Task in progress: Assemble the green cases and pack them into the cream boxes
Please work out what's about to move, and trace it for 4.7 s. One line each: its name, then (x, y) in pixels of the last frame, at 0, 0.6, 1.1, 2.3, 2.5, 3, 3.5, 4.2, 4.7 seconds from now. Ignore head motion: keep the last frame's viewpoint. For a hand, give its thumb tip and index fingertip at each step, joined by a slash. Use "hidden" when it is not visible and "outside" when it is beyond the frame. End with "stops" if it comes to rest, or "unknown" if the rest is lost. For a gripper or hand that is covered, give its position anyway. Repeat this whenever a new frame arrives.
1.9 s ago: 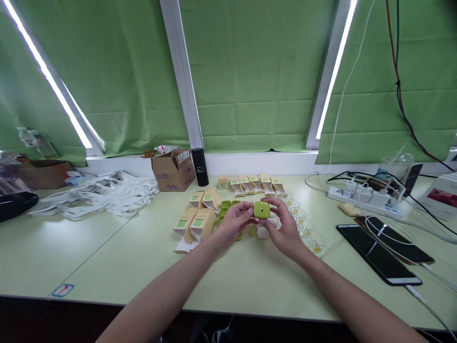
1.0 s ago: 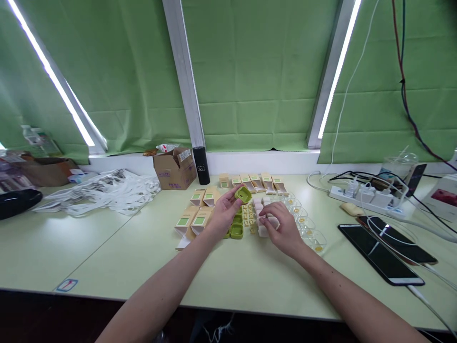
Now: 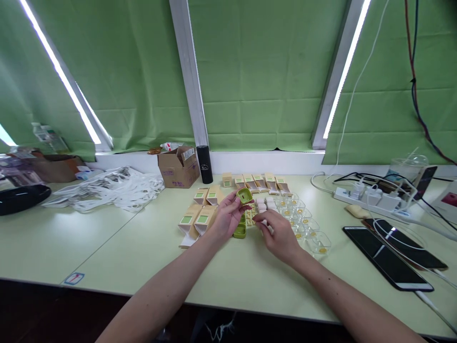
green square case shell: (245, 196) (254, 203) (258, 207) (262, 214) (263, 216) (257, 206) (262, 211) stops
small cream plastic pin: (254, 222) (267, 204) (267, 203) hidden hidden hidden (257, 204) stops
left hand: (243, 199)/(244, 191) (253, 205)/(254, 196) (256, 209)/(259, 199) (265, 218)/(268, 207) (265, 220)/(269, 208) (261, 212)/(259, 200) (260, 210)/(254, 211) stops
right hand: (259, 222)/(255, 225) (273, 207)/(274, 211) (272, 208)/(270, 206) (267, 213)/(265, 217) (267, 215)/(265, 219) (266, 219)/(266, 204) stops

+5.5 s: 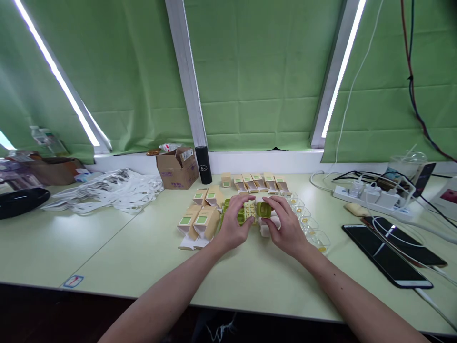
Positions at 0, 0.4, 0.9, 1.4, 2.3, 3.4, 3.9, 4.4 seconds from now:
green square case shell: (264, 210) (262, 210) (261, 210) (261, 209) (258, 205) (263, 216) (244, 196) (243, 196)
left hand: (255, 217)/(255, 200) (259, 218)/(260, 202) (260, 218)/(260, 203) (260, 218)/(259, 203) (254, 206)/(252, 207) (261, 224)/(267, 206) (242, 199)/(244, 198) (239, 198)/(241, 196)
right hand: (268, 217)/(263, 200) (266, 218)/(261, 211) (266, 218)/(256, 211) (267, 219)/(257, 214) (265, 222)/(262, 202) (265, 214)/(261, 202) (266, 224)/(266, 223) (270, 235)/(266, 227)

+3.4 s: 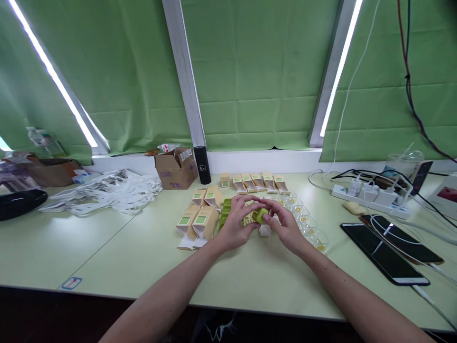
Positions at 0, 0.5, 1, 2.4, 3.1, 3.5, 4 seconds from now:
green square case shell: (261, 215) (243, 195) (241, 196) (252, 204) (256, 207) stops
white rounded cube insert: (265, 231) (265, 231) (263, 230) (267, 204) (264, 208) stops
left hand: (259, 223)/(266, 206) (241, 199)/(242, 197) (238, 198)/(239, 196) (252, 204)/(251, 198) (260, 214)/(256, 203) (263, 217)/(256, 207) (264, 221)/(258, 200)
right hand: (264, 213)/(260, 202) (265, 224)/(264, 222) (269, 234)/(265, 227) (268, 206)/(265, 200) (264, 209)/(260, 204) stops

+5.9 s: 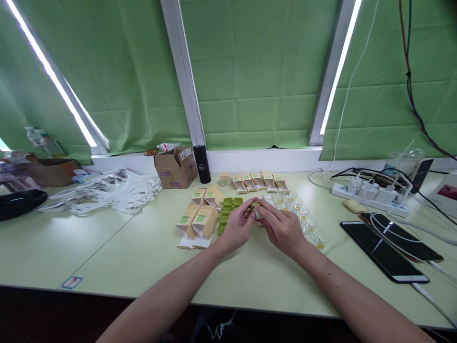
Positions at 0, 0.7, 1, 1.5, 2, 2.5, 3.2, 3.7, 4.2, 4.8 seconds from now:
green square case shell: (253, 206) (253, 205) (253, 208) (253, 208) (253, 207) (255, 208) (256, 207) (246, 198) (240, 193) (238, 193)
white rounded cube insert: (258, 212) (258, 211) (256, 211) (255, 210) (255, 209) (255, 207) (257, 206) (250, 201) (242, 197) (240, 197)
clear plastic cover with yellow sticker: (319, 240) (319, 240) (319, 240) (319, 240) (319, 240) (319, 240) (319, 240) (319, 240) (319, 240) (301, 220)
left hand: (259, 213)/(259, 198) (260, 212)/(258, 199) (264, 215)/(259, 198) (262, 212)/(260, 201) (262, 212)/(259, 200) (255, 206)/(257, 203) (252, 217)/(268, 204) (246, 200)/(245, 194) (234, 193)/(243, 196) (232, 193)/(242, 195)
right hand: (263, 216)/(254, 206) (264, 215)/(254, 203) (263, 217)/(255, 202) (262, 217)/(254, 202) (261, 217)/(255, 201) (262, 215)/(264, 199) (264, 209)/(268, 199) (280, 197)/(279, 193) (315, 220)/(311, 221) (305, 219)/(308, 224)

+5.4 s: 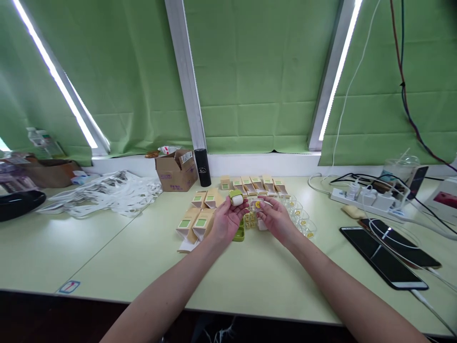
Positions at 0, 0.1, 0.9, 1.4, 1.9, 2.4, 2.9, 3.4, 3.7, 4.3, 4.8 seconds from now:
green square case shell: (236, 195) (235, 196) (231, 195) (234, 196) (240, 197) (246, 200) (247, 201) (250, 204) (251, 205) (254, 203) (255, 203)
white rounded cube insert: (238, 200) (237, 200) (234, 199) (237, 200) (243, 202) (249, 206) (250, 207) (252, 210) (253, 210) hidden hidden
clear plastic cover with yellow sticker: (257, 205) (256, 204) (251, 216) (252, 213) (251, 214) (251, 215) (251, 214) (253, 213) (254, 211) (255, 210) (256, 208)
left hand: (229, 194)/(240, 198) (229, 195)/(240, 198) (227, 195)/(233, 197) (231, 196)/(235, 196) (237, 199)/(240, 193) (242, 202)/(246, 196) (244, 203)/(247, 196) (247, 206)/(251, 199) (248, 206)/(251, 199) (251, 210)/(244, 196) (256, 212)/(252, 200)
right hand: (260, 202)/(260, 198) (260, 202)/(260, 200) (261, 221)/(251, 213) (253, 221)/(255, 205) (255, 214)/(252, 205) (255, 215)/(253, 206) (255, 215)/(254, 205) (257, 213)/(256, 204) (258, 213)/(256, 204) (260, 210)/(261, 198) (258, 209)/(258, 198)

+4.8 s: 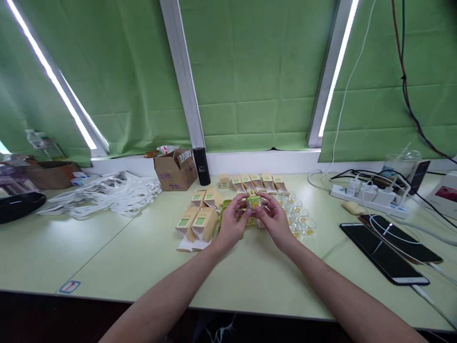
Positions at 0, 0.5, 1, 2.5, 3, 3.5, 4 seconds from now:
green square case shell: (253, 201) (253, 200) (259, 201) (257, 224) (258, 231) stops
clear plastic cover with yellow sticker: (253, 206) (253, 205) (259, 206) hidden hidden hidden (257, 239)
left hand: (254, 210)/(250, 198) (253, 208)/(248, 195) (246, 208)/(247, 200) (265, 234)/(263, 219) (265, 242)/(262, 231) (265, 239)/(262, 226) (235, 196)/(239, 190)
right hand: (256, 207)/(256, 195) (254, 212)/(256, 192) (267, 200)/(260, 200) (277, 207)/(283, 191) (273, 207)/(276, 194) stops

